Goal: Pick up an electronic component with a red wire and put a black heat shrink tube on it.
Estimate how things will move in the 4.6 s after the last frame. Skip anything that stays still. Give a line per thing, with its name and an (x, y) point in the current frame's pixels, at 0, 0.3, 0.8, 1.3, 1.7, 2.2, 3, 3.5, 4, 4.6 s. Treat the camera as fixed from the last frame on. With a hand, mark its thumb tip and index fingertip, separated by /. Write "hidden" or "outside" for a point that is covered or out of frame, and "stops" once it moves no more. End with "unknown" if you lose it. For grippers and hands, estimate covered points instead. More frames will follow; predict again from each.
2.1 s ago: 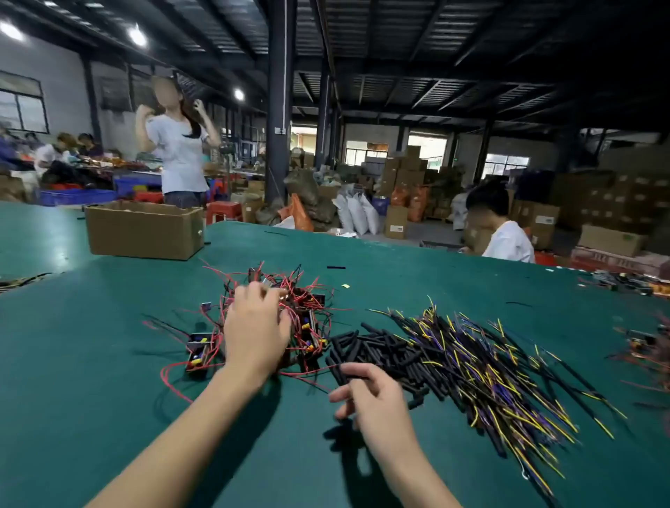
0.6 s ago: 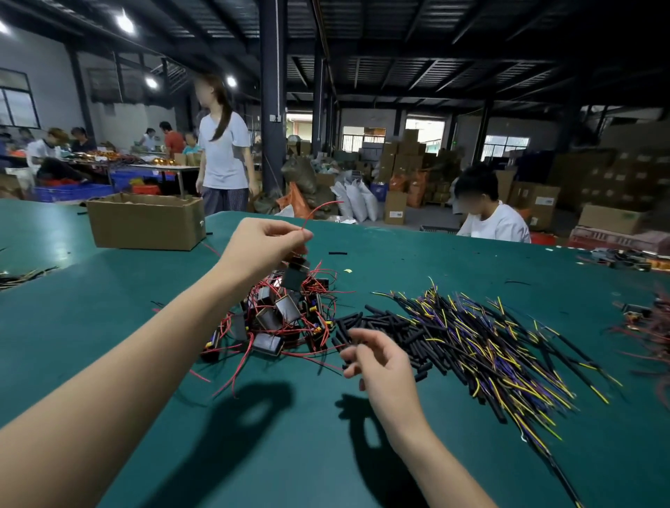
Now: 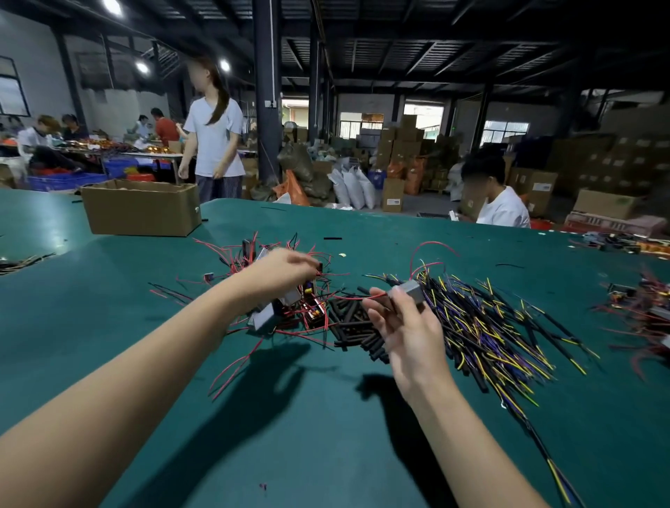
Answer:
grey electronic component with red wires: (407, 293) (400, 307) (401, 354) (362, 363) (354, 343) (302, 372) hidden hidden hidden (345, 382)
grey electronic component with red wires: (266, 316) (311, 318) (337, 366) (336, 368) (332, 345) (316, 355) (292, 369) (289, 370) (290, 369) (287, 376)
left hand: (320, 265)/(325, 267) (338, 293)/(340, 304) (360, 297)/(370, 289) (350, 300)/(368, 302) (323, 285)/(340, 281) (339, 301)/(349, 313) (375, 344)/(374, 347) (371, 342)/(372, 347) (374, 344)/(373, 348) (358, 326)/(359, 331)
right hand: (390, 288)/(387, 288) (386, 306)/(382, 305) (388, 344)/(371, 360) (402, 327)/(405, 317) (395, 313)/(391, 318) (357, 347)/(360, 362) (383, 344)/(381, 349) (385, 345)/(382, 334) (388, 344)/(384, 347) (388, 324)/(385, 316)

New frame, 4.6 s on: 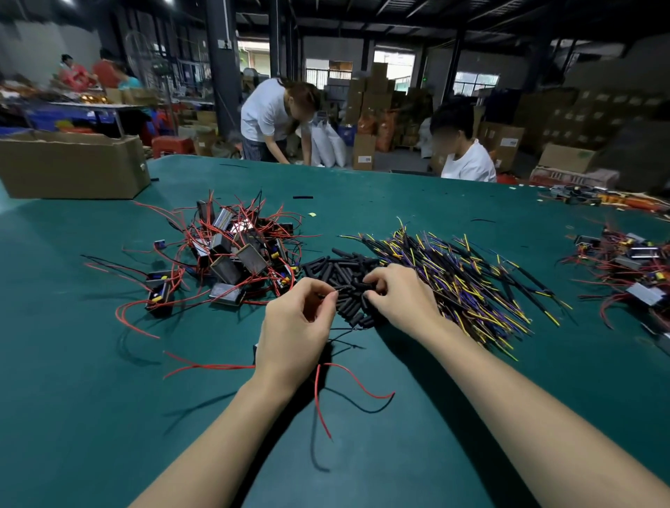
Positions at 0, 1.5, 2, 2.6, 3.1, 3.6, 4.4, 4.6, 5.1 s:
grey electronic component with red wires: (322, 354) (313, 356) (313, 361) (311, 371) (314, 364) (315, 372) (318, 369) (315, 373) (311, 363)
black heat shrink tube: (371, 285) (378, 284) (370, 288) (360, 297) (353, 304) (349, 305) (344, 311) (344, 314) (321, 302)
left hand: (334, 294)/(335, 298) (332, 294)/(334, 297) (337, 299)/(340, 300) (346, 328)/(333, 312) (338, 318)/(332, 313) (346, 318)/(337, 322) (358, 309)/(349, 317) (353, 309)/(345, 317) (342, 308)/(327, 307)
right hand: (366, 288)/(362, 279) (382, 279)/(391, 287) (372, 284)/(382, 292) (365, 288)/(377, 296) (353, 302)/(359, 309) (362, 297)/(361, 298) (363, 294)/(362, 297) (385, 285)/(379, 283) (368, 315)/(362, 313)

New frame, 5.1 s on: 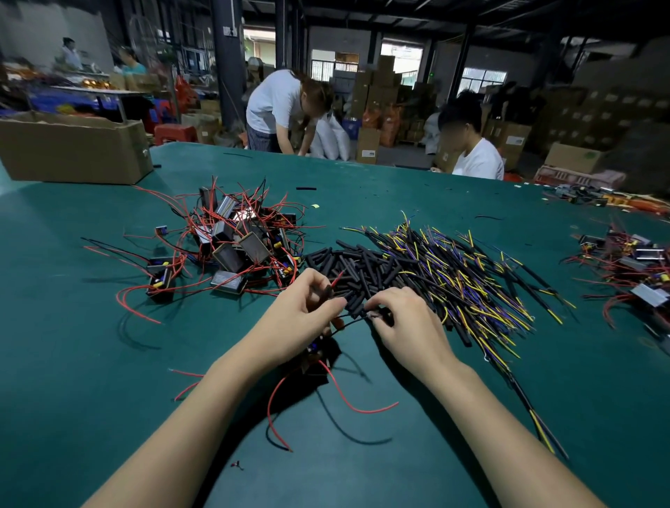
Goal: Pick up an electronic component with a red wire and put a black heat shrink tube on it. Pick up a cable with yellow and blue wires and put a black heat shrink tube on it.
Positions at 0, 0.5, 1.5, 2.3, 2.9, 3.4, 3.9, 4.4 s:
grey electronic component with red wires: (312, 353) (311, 355) (310, 345) (319, 339) (319, 343) (328, 346) (326, 349) (322, 355)
black heat shrink tube: (378, 312) (382, 312) (398, 276) (405, 284) (395, 299) (399, 296) (403, 292) (394, 294)
left hand: (345, 298)/(330, 297) (354, 337)/(349, 315) (342, 301)/(338, 308) (343, 298)/(339, 303) (347, 301)/(344, 304) (355, 302)/(358, 308) (347, 294)/(347, 311) (355, 302)/(355, 318)
right hand: (370, 307)/(364, 305) (377, 310)/(376, 300) (401, 276)/(398, 273) (403, 280)/(402, 279) (361, 301)/(361, 300) (370, 292)/(366, 295) (376, 293)/(371, 295) (362, 294)/(363, 302)

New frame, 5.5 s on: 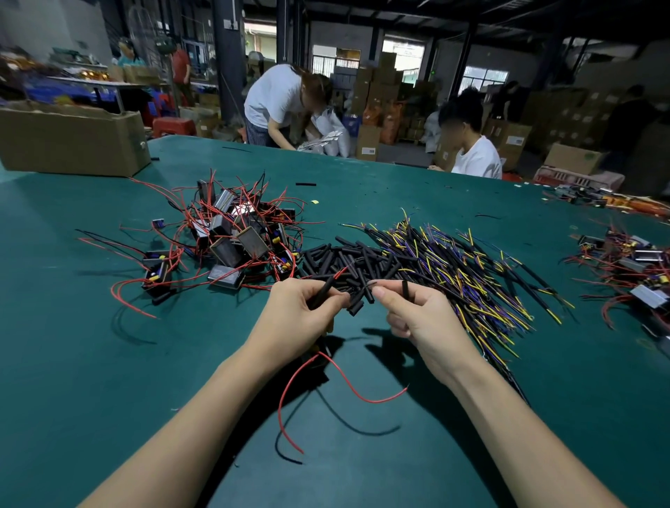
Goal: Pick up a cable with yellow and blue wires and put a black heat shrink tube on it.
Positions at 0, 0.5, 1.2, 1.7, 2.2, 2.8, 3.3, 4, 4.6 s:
grey electronic component with red wires: (315, 350) (322, 350) (309, 358) (315, 359) (306, 362) (315, 342) (335, 351) (331, 345) (333, 345)
black heat shrink tube: (322, 291) (328, 295) (330, 300) (337, 304) (323, 295) (305, 283) (325, 288) (320, 285) (339, 286)
black heat shrink tube: (405, 290) (395, 294) (398, 300) (392, 302) (386, 304) (382, 316) (397, 296) (412, 289) (410, 292)
left hand: (346, 294)/(346, 311) (351, 294)/(353, 313) (349, 305)/(348, 315) (355, 307)/(359, 311) (345, 306)/(344, 321) (348, 295)/(346, 309) (353, 290)/(358, 297) (348, 287)/(353, 293) (353, 293)/(355, 308)
right hand: (373, 291)/(369, 291) (366, 291)/(366, 300) (363, 305)/(365, 313) (370, 311)/(396, 311) (361, 306)/(358, 307) (370, 298)/(372, 305) (371, 295)/(371, 298) (384, 285)/(375, 287) (374, 293)/(369, 290)

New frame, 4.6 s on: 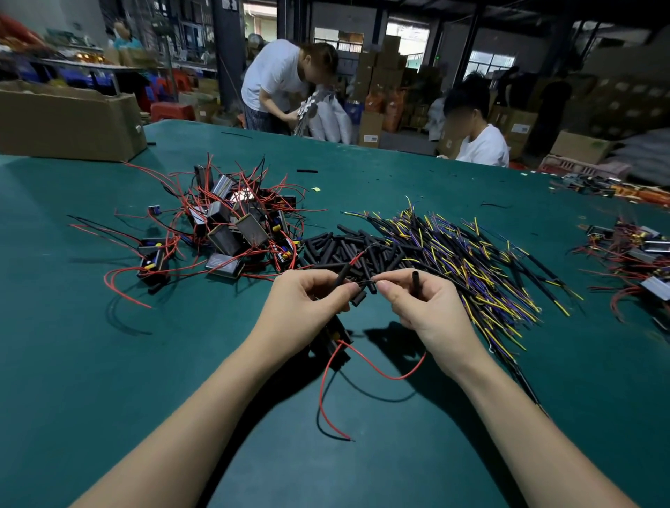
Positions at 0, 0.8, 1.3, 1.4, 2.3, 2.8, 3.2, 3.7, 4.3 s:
black heat shrink tube: (341, 277) (334, 272) (339, 274) (341, 275) (338, 278) (346, 283) (342, 282) (342, 280) (327, 269)
black heat shrink tube: (416, 283) (410, 275) (402, 275) (394, 277) (412, 280) (389, 289) (401, 291) (399, 283) (398, 274)
left hand: (356, 283)/(358, 298) (346, 277)/(343, 292) (352, 280)/(355, 289) (354, 281)/(357, 290) (352, 279)/(360, 279) (357, 285)/(366, 286) (352, 284)/(360, 286) (355, 281)/(361, 285) (341, 269)/(347, 274)
right hand: (378, 283)/(372, 281) (433, 252)/(400, 264) (423, 254)/(391, 266) (417, 255)/(386, 267) (376, 272)/(369, 269) (372, 288)/(369, 288) (365, 294)/(367, 294) (378, 283)/(376, 285) (418, 252)/(399, 261)

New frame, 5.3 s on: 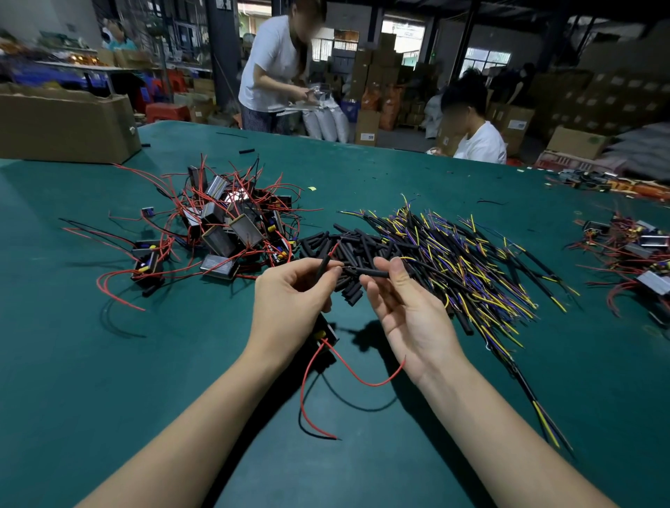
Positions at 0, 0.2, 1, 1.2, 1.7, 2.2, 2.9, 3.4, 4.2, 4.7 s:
grey electronic component with red wires: (325, 334) (324, 337) (313, 351) (313, 348) (314, 341) (318, 345) (325, 335) (326, 341) (304, 355) (302, 352)
black heat shrink tube: (322, 267) (326, 270) (328, 282) (332, 280) (324, 275) (338, 287) (341, 273) (337, 280) (310, 282) (309, 283)
black heat shrink tube: (372, 272) (374, 273) (368, 274) (373, 275) (365, 279) (362, 285) (361, 279) (360, 281) hidden hidden
left hand: (337, 265)/(342, 270) (341, 271)/(345, 270) (345, 277)/(344, 281) (347, 278)/(354, 275) (349, 284)/(348, 268) (340, 308)/(328, 305) (351, 289)/(341, 296) (360, 287)/(363, 279) (351, 274)/(345, 296) (352, 279)/(349, 293)
right hand: (392, 260)/(372, 263) (390, 260)/(372, 264) (388, 261)/(366, 265) (390, 260)/(371, 265) (387, 260)/(367, 267) (378, 260)/(369, 273) (375, 264)/(363, 268) (382, 263)/(374, 273) (372, 270)/(359, 275) (370, 277)/(367, 284)

